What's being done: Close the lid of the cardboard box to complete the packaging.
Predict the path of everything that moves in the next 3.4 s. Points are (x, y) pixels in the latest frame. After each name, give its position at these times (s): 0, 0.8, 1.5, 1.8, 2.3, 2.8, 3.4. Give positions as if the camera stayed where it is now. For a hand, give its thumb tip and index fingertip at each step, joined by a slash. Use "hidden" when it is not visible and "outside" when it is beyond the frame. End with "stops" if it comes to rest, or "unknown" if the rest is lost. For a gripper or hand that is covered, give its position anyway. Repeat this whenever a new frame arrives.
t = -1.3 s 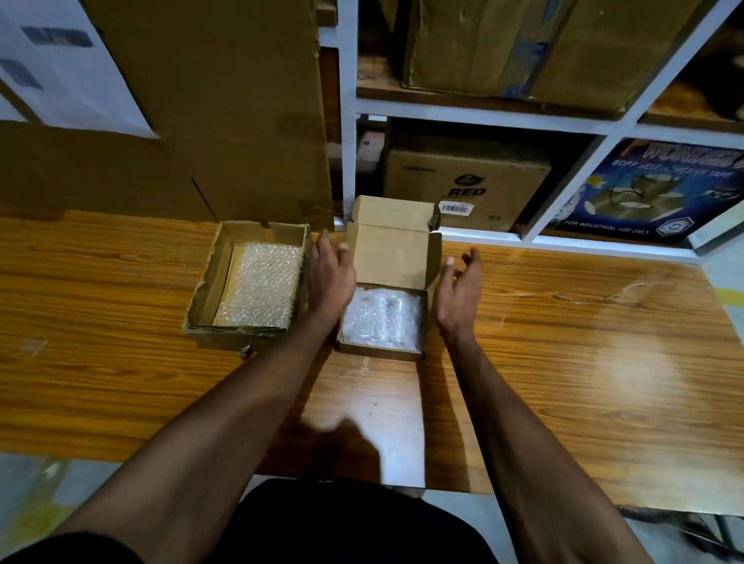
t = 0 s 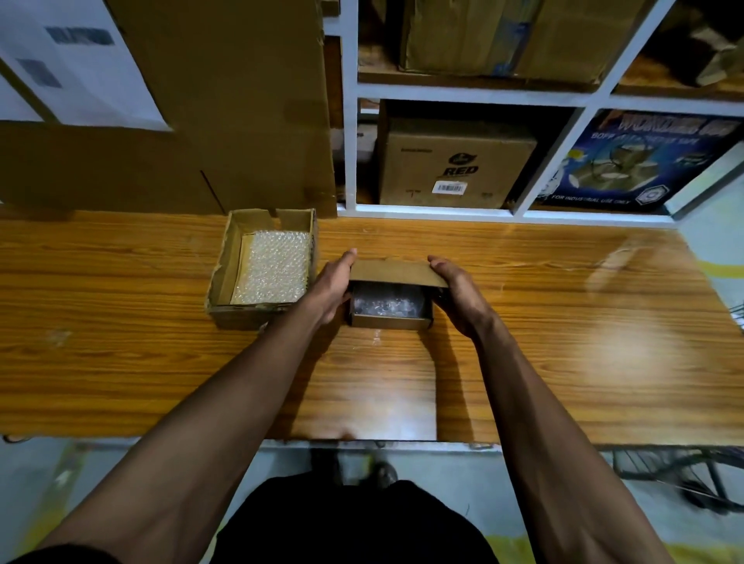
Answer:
small brown cardboard mailer box: (392, 295) (391, 302) (390, 301) (389, 303) (390, 296) (391, 280) (393, 250)
left hand: (354, 251)/(366, 259) (358, 301)/(352, 299) (352, 312)/(348, 317) (350, 326)/(348, 317) (352, 330)/(359, 298) (354, 304)/(374, 274) (352, 276)/(377, 240)
right hand: (430, 263)/(422, 262) (416, 311)/(434, 306) (421, 314)/(435, 320) (425, 328)/(435, 315) (427, 331)/(424, 299) (425, 314)/(419, 284) (417, 281)/(415, 241)

